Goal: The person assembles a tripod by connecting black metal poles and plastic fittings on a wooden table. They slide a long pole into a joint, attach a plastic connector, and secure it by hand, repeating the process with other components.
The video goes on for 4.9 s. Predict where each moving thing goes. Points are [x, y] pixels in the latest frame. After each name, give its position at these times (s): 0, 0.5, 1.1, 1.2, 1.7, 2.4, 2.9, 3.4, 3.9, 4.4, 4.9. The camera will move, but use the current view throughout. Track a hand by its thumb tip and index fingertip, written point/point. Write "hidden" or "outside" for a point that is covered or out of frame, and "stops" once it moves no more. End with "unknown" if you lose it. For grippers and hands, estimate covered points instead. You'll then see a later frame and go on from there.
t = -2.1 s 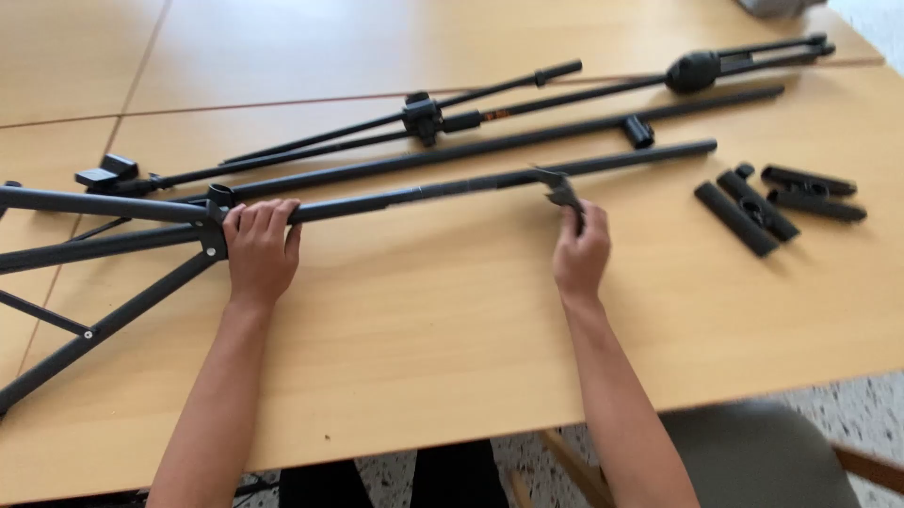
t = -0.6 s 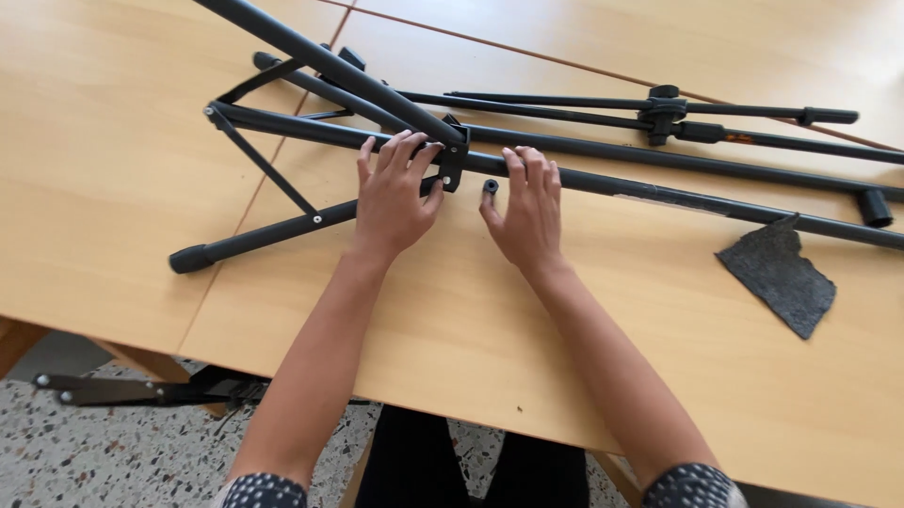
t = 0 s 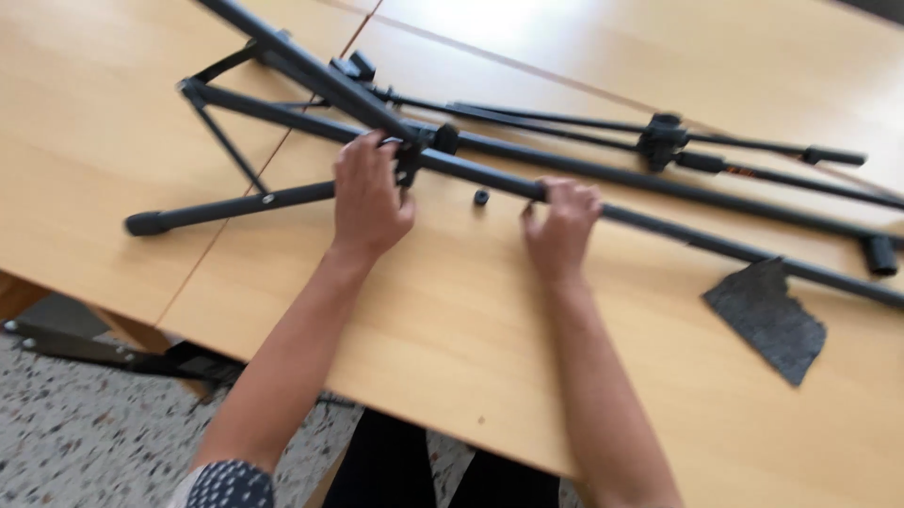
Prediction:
black tripod stand with center pole: [508, 182] [459, 167] [369, 157] [370, 158] [370, 153] [370, 163] [376, 161] [402, 169] [410, 177] stops
small black clamp with orange-tipped stem: [444, 138] [444, 138] [444, 138] [444, 138] [444, 138] [442, 141] [525, 160] [629, 207] [604, 213] [594, 209] [593, 209]
long plain black pole: [699, 193] [699, 193] [699, 193] [699, 193] [699, 193] [699, 193] [699, 193] [699, 193] [699, 193] [681, 202] [665, 185]
left hand: [402, 192]/[396, 145] [410, 189]/[424, 151] [363, 145]/[357, 124] [362, 146]/[356, 127] [377, 155]/[369, 141] [380, 155]/[371, 156] [383, 148]/[367, 137] [499, 199]/[482, 190] [483, 182]/[485, 165] [539, 184]/[544, 164] [519, 165]/[528, 142]
right hand: [529, 213]/[543, 183] [606, 182]/[606, 168] [705, 227]/[736, 252] [687, 229]/[716, 250] [538, 196]/[545, 189] [445, 163]/[453, 126] [534, 171]/[538, 143] [630, 212]/[645, 195] [613, 212]/[623, 207] [607, 218]/[617, 204] [607, 218]/[614, 207]

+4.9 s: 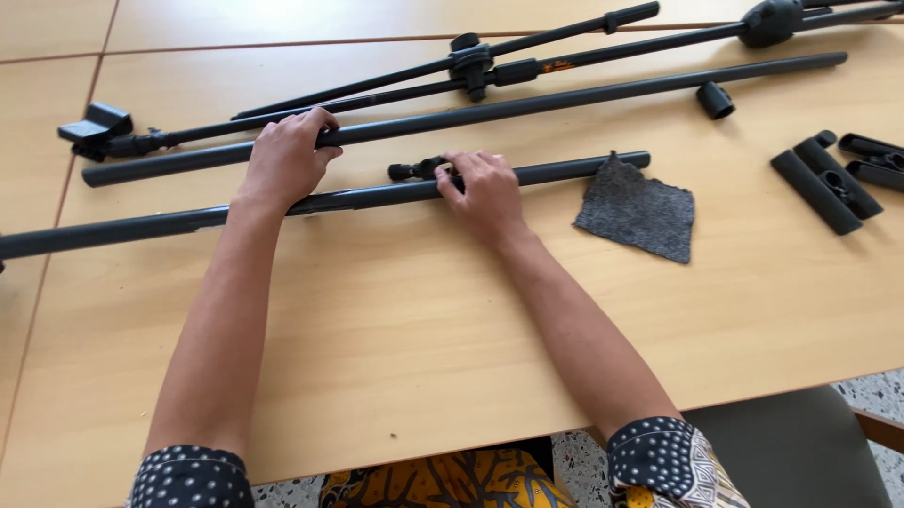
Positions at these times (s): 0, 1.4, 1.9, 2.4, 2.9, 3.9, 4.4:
black tripod stand with center pole: [198, 219] [198, 219] [193, 230] [202, 229] [200, 222] [172, 223] [174, 222]
small black clamp with orange-tipped stem: [422, 169] [418, 170] [418, 170] [422, 162] [480, 134] [480, 140] [492, 130]
left hand: [334, 154]/[330, 127] [244, 180]/[239, 182] [331, 225]/[303, 211] [343, 227]/[311, 209] [336, 213]/[292, 211] [316, 221]/[284, 204] [315, 219]/[284, 204]
right hand: [438, 173]/[442, 158] [482, 158]/[495, 179] [440, 177]/[432, 146] [418, 178]/[434, 141] [478, 142]/[493, 114] [494, 138]/[507, 119] [510, 132]/[508, 113]

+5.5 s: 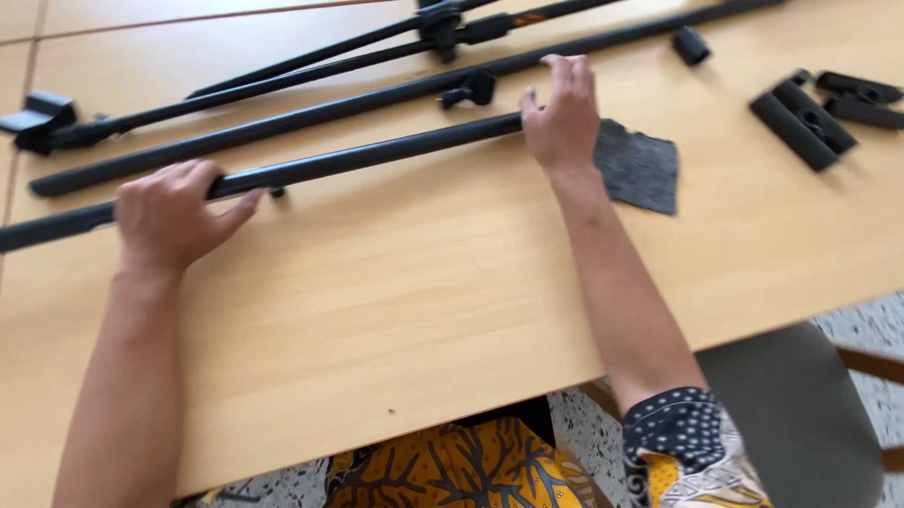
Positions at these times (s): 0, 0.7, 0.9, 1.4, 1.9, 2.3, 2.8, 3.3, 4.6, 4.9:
black tripod stand with center pole: [141, 206] [166, 201] [168, 199] [176, 201] [182, 197] [178, 197] [153, 210] [139, 206] [104, 197] [108, 196]
dark gray cloth piece: [634, 167] [634, 167] [581, 179] [570, 182] stops
black sleeve collar with lever: [689, 47] [689, 47] [689, 47] [689, 47] [689, 47] [689, 47] [673, 40] [621, 38] [599, 89] [601, 91]
black H-shaped plastic fitting: [801, 123] [714, 119] [662, 127] [654, 134] stops
black H-shaped plastic fitting: [860, 100] [860, 100] [860, 100] [870, 94] [826, 126] [714, 170] stops
left hand: [259, 191]/[215, 183] [250, 192]/[209, 187] [248, 193]/[207, 185] [245, 198]/[208, 190] [242, 194]/[206, 192] [249, 194]/[213, 185] [256, 197]/[215, 188] [260, 193]/[232, 181] [180, 189]/[146, 184] [179, 190]/[147, 186]
right hand: [530, 89]/[544, 60] [691, 149]/[714, 122] [639, 155]/[663, 132] [830, 134]/[883, 90] [784, 146]/[820, 134] [728, 139]/[729, 141] [650, 66]/[663, 60] [647, 24]/[631, 16] [620, 75]/[610, 77] [619, 72]/[605, 75]

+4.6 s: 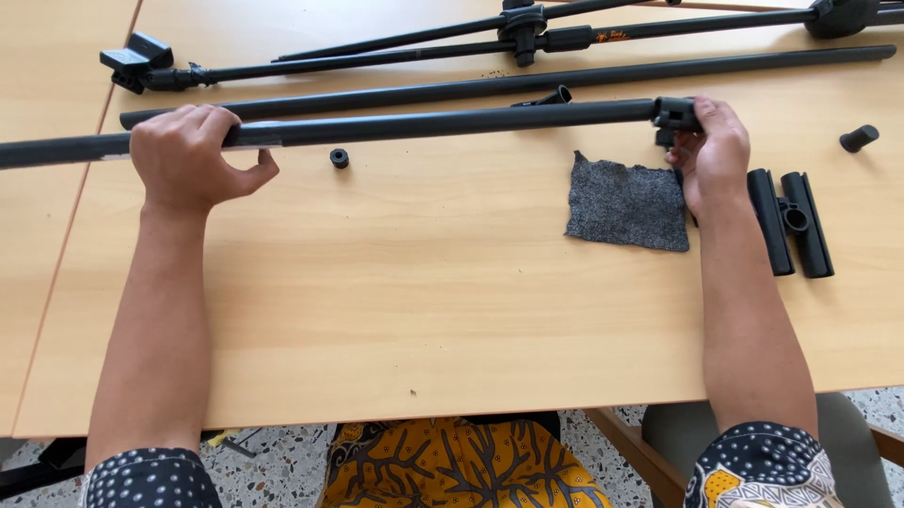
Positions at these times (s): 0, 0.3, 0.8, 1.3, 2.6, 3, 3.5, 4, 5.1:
black tripod stand with center pole: [191, 141] [195, 141] [199, 145] [205, 146] [205, 144] [197, 144] [176, 141] [180, 140] [172, 139]
black sleeve collar with lever: [677, 117] [679, 119] [685, 130] [674, 138] [680, 142] [679, 142] [674, 141] [676, 140] [668, 130]
right hand: [703, 106]/[691, 107] [702, 102]/[686, 104] [695, 106]/[694, 121] [687, 117]/[684, 124] [678, 120]/[681, 126] [673, 118]/[667, 125] [653, 150]/[668, 128] [662, 137]/[668, 123] [680, 135]/[681, 121]

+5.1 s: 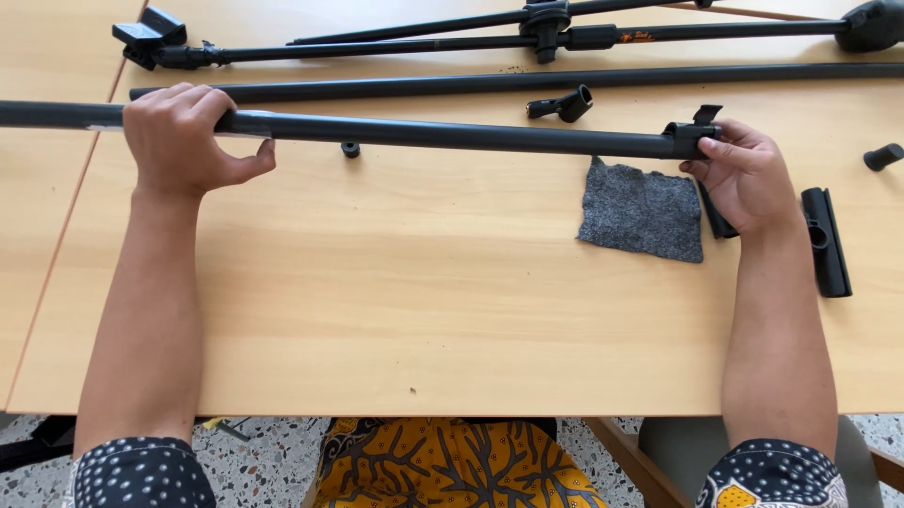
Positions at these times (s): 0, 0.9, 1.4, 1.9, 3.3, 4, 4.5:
black tripod stand with center pole: [184, 120] [190, 122] [185, 122] [166, 113] [126, 147] [98, 138] [95, 145]
black sleeve collar with lever: [692, 138] [689, 147] [677, 135] [661, 134] [573, 205] [575, 198] hidden
left hand: [267, 133]/[224, 120] [269, 136]/[232, 127] [266, 136]/[226, 126] [278, 134]/[251, 112] [403, 195]/[390, 190] [385, 188]/[376, 185] [406, 200]/[395, 194]
right hand: [703, 144]/[706, 129] [697, 148]/[707, 144] [650, 143]/[674, 115] [629, 149]/[673, 111] [570, 174]/[547, 188] [536, 224]/[542, 189] [533, 235]/[548, 207]

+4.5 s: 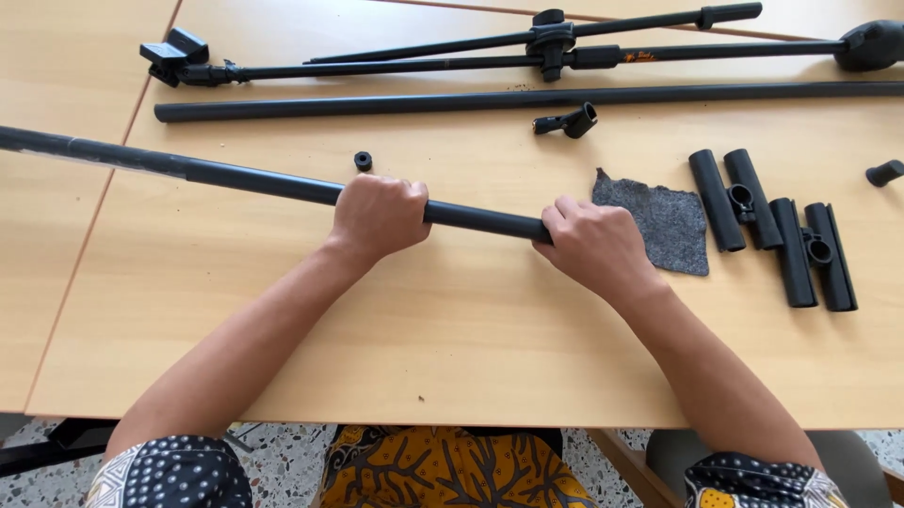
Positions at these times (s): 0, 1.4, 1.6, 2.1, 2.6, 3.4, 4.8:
black tripod stand with center pole: [127, 157] [171, 154] [150, 150] [191, 151] [206, 155] [132, 145] [121, 137]
small black clamp with orange-tipped stem: [569, 121] [569, 121] [561, 124] [571, 182] [595, 181] [623, 160] [572, 199]
left hand: [418, 212]/[407, 206] [440, 218]/[412, 199] [436, 217]/[408, 197] [432, 220]/[404, 190] [431, 218]/[403, 189] [365, 154]/[355, 147] [119, 145]/[110, 136]
right hand: [542, 247]/[557, 220] [567, 151]/[568, 95] [567, 130]/[561, 116] [554, 193]/[575, 172] [574, 182]/[593, 168] [620, 163]/[631, 136] [574, 191]/[580, 188]

